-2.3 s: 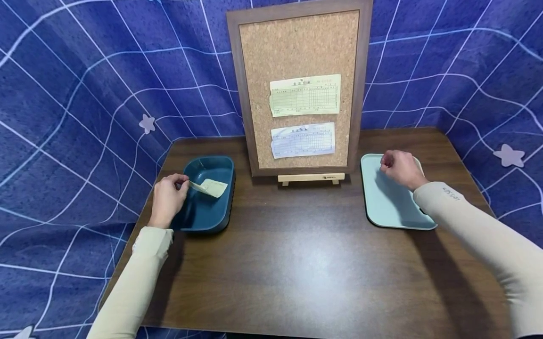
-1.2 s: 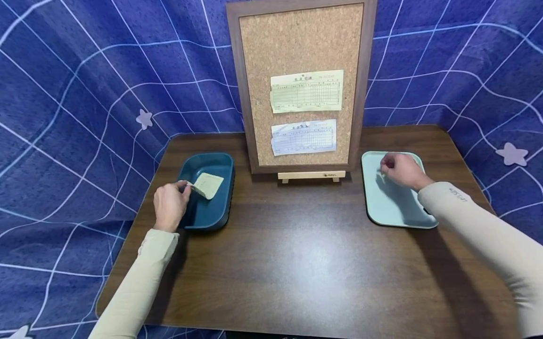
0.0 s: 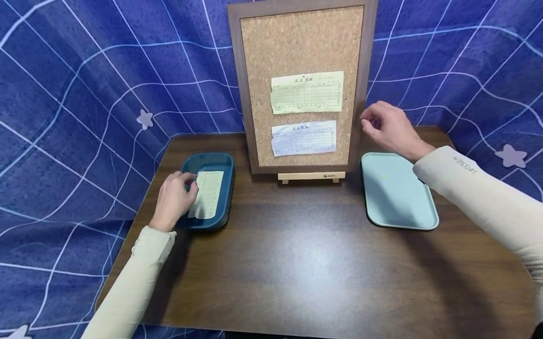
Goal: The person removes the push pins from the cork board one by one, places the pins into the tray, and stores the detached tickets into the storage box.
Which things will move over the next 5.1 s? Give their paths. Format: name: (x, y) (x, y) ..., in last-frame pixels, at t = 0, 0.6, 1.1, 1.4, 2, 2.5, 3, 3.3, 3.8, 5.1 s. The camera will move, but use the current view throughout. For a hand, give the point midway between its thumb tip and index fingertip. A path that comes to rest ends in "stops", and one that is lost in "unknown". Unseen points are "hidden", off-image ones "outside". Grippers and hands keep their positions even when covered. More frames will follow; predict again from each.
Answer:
left hand: (189, 180) (210, 156) (219, 143) (226, 135) (241, 130) (254, 125) (263, 112) (267, 105) (269, 97) (270, 85)
right hand: (359, 121) (349, 119) (347, 117) (347, 120) (347, 102) (333, 100) (326, 101) (324, 100) (318, 96) (305, 78)

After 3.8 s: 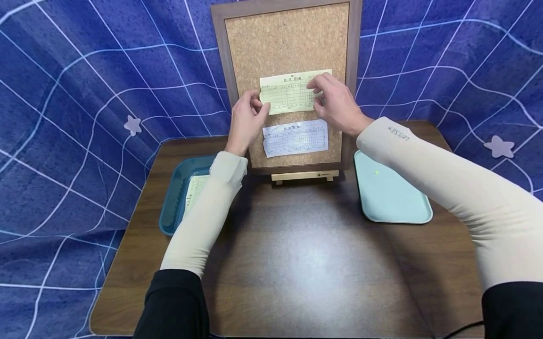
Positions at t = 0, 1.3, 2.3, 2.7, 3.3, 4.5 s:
pale green paper ticket: (295, 92) (291, 94) (290, 96) (290, 96) (285, 94) (227, 99)
left hand: (258, 98) (258, 86) (261, 90) (260, 91) (250, 90) (187, 101)
right hand: (307, 95) (293, 78) (292, 78) (292, 78) (293, 81) (348, 81)

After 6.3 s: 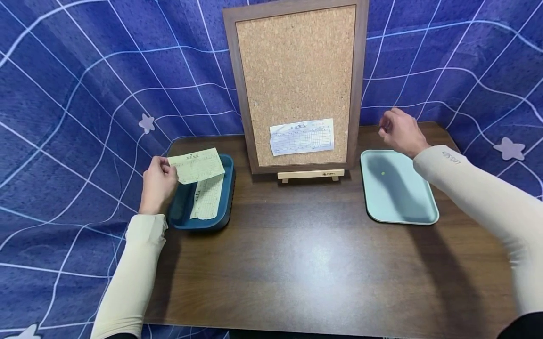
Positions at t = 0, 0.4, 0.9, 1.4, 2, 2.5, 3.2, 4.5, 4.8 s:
pale green paper ticket: (197, 167) (196, 178) (202, 186) (207, 183) (208, 192) stops
left hand: (164, 164) (160, 169) (169, 180) (177, 185) (183, 191) (187, 188) (205, 176) (250, 155) (258, 150)
right hand: (378, 129) (376, 141) (381, 154) (384, 164) (385, 169) (381, 157) (360, 151) (335, 137) (324, 133)

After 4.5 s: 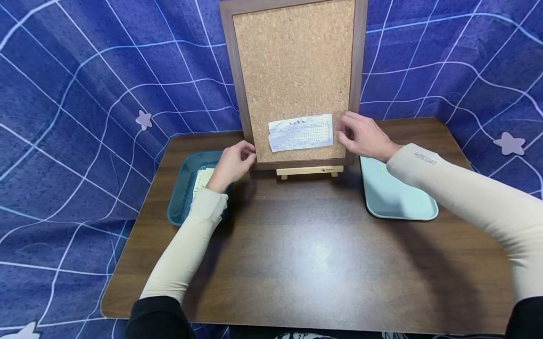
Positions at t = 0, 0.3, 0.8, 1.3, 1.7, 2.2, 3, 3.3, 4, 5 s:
pale blue paper ticket: (300, 133) (300, 133) (299, 135) (297, 135) (297, 137) (296, 137) (296, 137) (296, 137) (285, 136) (260, 140)
left hand: (249, 152) (256, 146) (265, 138) (267, 134) (266, 133) (266, 131) (264, 130) (263, 130) (248, 132) (222, 138)
right hand: (334, 133) (323, 130) (305, 124) (299, 121) (297, 121) (296, 122) (297, 124) (300, 125) (315, 124) (345, 127)

